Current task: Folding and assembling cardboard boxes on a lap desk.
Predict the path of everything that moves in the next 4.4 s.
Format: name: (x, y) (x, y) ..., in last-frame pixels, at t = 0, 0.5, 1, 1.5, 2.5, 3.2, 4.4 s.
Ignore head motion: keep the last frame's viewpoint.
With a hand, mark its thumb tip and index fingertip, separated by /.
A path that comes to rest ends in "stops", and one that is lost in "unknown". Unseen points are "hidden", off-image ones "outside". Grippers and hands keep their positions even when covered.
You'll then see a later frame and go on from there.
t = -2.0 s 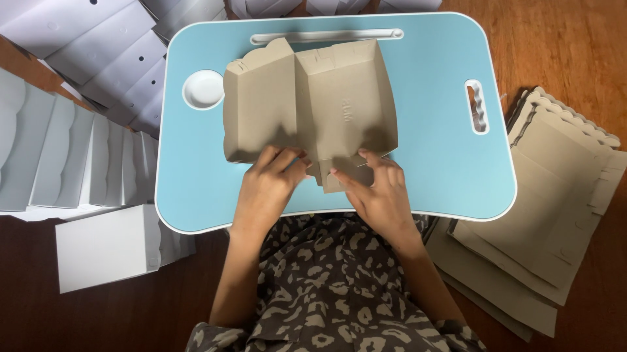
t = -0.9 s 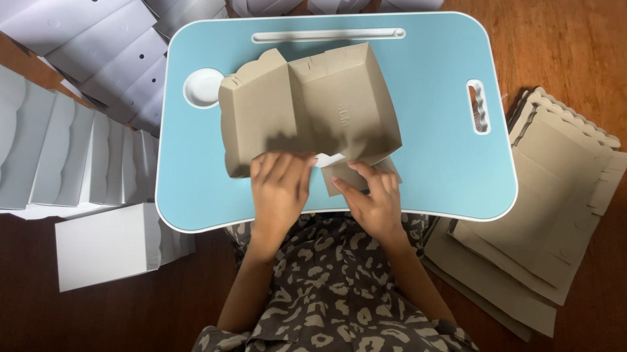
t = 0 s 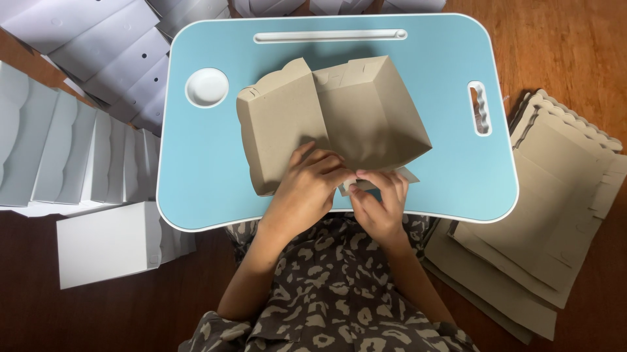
white cardboard box with brown interior: (331, 124) (325, 133) (324, 136) (315, 131) (311, 131) (311, 135) (309, 124)
left hand: (333, 181)/(351, 176) (344, 202)/(354, 185) (337, 191)/(345, 185) (359, 182)/(369, 162) (351, 177)/(377, 170) (351, 183)/(376, 179) (245, 152)/(258, 140)
right hand: (354, 181)/(353, 190) (352, 179)/(360, 185) (356, 190)/(358, 185) (386, 190)/(387, 194) (379, 185)/(376, 193) (379, 184)/(374, 190) (426, 126)/(428, 110)

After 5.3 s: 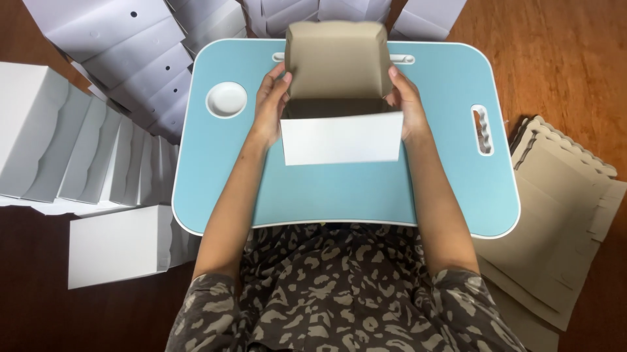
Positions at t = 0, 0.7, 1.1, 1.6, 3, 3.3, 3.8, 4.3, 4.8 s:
white cardboard box with brown interior: (339, 96) (348, 90) (349, 97) (348, 93) (341, 80) (365, 77) (375, 79) (371, 77) (364, 77)
left hand: (288, 76)/(287, 63) (290, 83)/(289, 61) (280, 95)/(299, 74) (290, 133)/(306, 71) (326, 120)/(293, 62) (327, 117)/(302, 76) (328, 115)/(328, 109) (310, 118)/(311, 73) (322, 121)/(327, 91)
right hand: (392, 68)/(387, 77) (405, 70)/(413, 80) (390, 83)/(390, 65) (408, 77)/(393, 65) (381, 85)/(383, 70) (330, 108)/(322, 85) (332, 111)/(334, 91) (326, 111)/(326, 90) (398, 74)/(407, 50)

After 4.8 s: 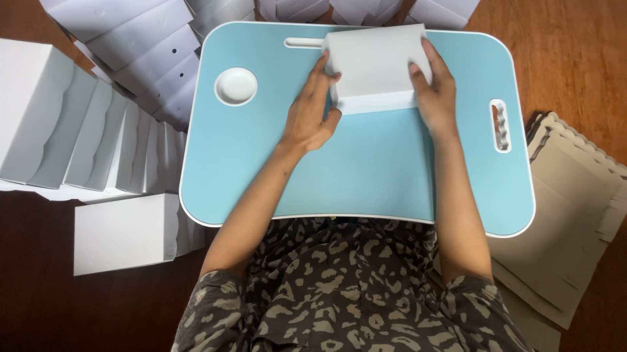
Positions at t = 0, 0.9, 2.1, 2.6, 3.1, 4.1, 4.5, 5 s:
white cardboard box with brown interior: (377, 66) (141, 224) (98, 235) (99, 237) (99, 237) (99, 237) hidden hidden
left hand: (332, 111)/(338, 80) (66, 267)/(49, 226) (36, 256)/(15, 255) outside (329, 197)/(323, 159) (413, 202)/(398, 154) (397, 190)/(393, 147) (387, 186)/(395, 156)
right hand: (413, 65)/(424, 40) (239, 271)/(211, 206) (170, 276)/(146, 244) (207, 253)/(189, 230) (352, 173)/(347, 157) (483, 221)/(484, 201) (532, 237)/(537, 218) (514, 244)/(533, 244)

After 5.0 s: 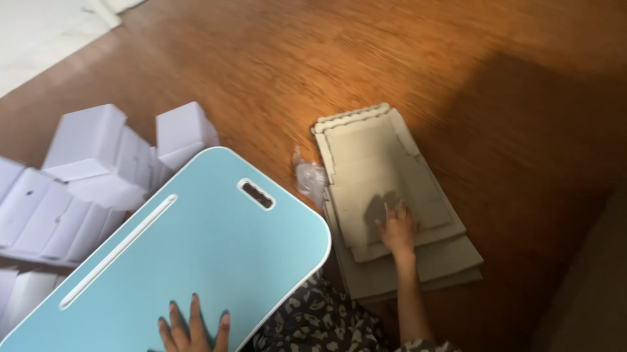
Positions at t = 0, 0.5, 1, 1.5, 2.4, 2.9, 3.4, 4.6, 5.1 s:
flat brown die-cut cardboard box blank: (382, 178) (382, 178) (382, 178) (382, 178) (384, 179) (385, 176) (382, 175) (371, 205) (272, 255)
left hand: (227, 318)/(204, 298) (230, 302)/(201, 284) (376, 276)/(376, 249) (366, 265)/(347, 236) (363, 269)/(351, 237) (362, 269)/(350, 238) (359, 266)/(366, 241) (343, 289)/(338, 264) unknown
right hand: (376, 220)/(387, 204) (413, 221)/(433, 209) (415, 218)/(440, 203) (418, 220)/(434, 208) (416, 211)/(436, 211) (432, 201)/(430, 200) (408, 215)/(408, 214) (411, 227)/(404, 200) (347, 255)/(331, 247)

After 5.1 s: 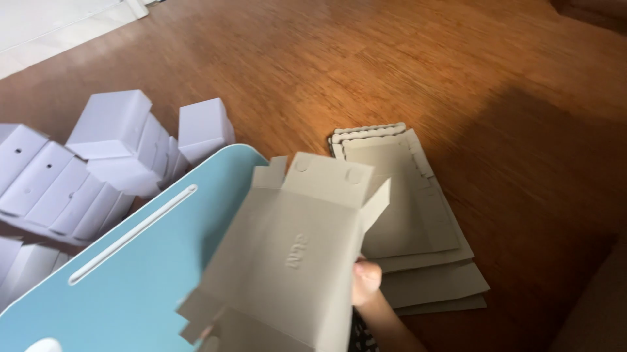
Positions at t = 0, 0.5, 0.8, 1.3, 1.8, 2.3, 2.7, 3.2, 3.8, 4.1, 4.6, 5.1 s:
flat brown die-cut cardboard box blank: (284, 259) (204, 281) (190, 282) (162, 284) (170, 272) (177, 267) (208, 257) (213, 262) (203, 263) (193, 269) (195, 270) (186, 274)
right hand: (355, 269)/(341, 259) (256, 309)/(249, 282) (238, 325)/(256, 264) (230, 298)/(236, 265) (236, 300)/(234, 298) (234, 299)/(221, 273) (257, 274)/(248, 280) (263, 287)/(256, 284) (260, 313)/(242, 281) (236, 314)/(218, 286) (240, 305)/(228, 265) (245, 291)/(230, 264)

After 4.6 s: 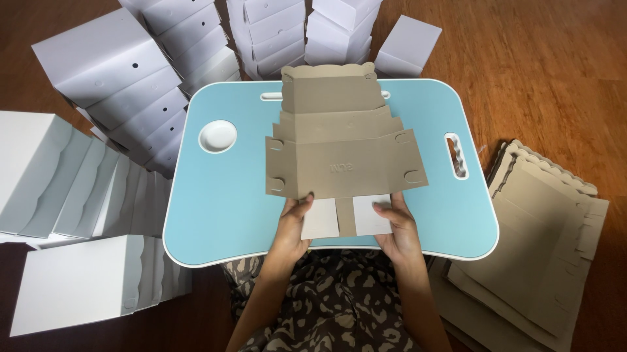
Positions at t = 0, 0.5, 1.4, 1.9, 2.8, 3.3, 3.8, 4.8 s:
flat brown die-cut cardboard box blank: (339, 154) (339, 152) (343, 171) (338, 179) (348, 188) stops
left hand: (309, 201)/(304, 185) (306, 196)/(301, 167) (298, 193)/(304, 188) (321, 207)/(302, 175) (315, 196)/(314, 177) (313, 195)/(295, 171) (314, 199)/(305, 174) (312, 197)/(287, 172)
right hand: (377, 207)/(384, 172) (389, 201)/(383, 172) (381, 205)/(381, 174) (375, 203)/(372, 176) (382, 214)/(383, 176) (388, 198)/(396, 173) (382, 206)/(385, 172) (389, 198)/(401, 167)

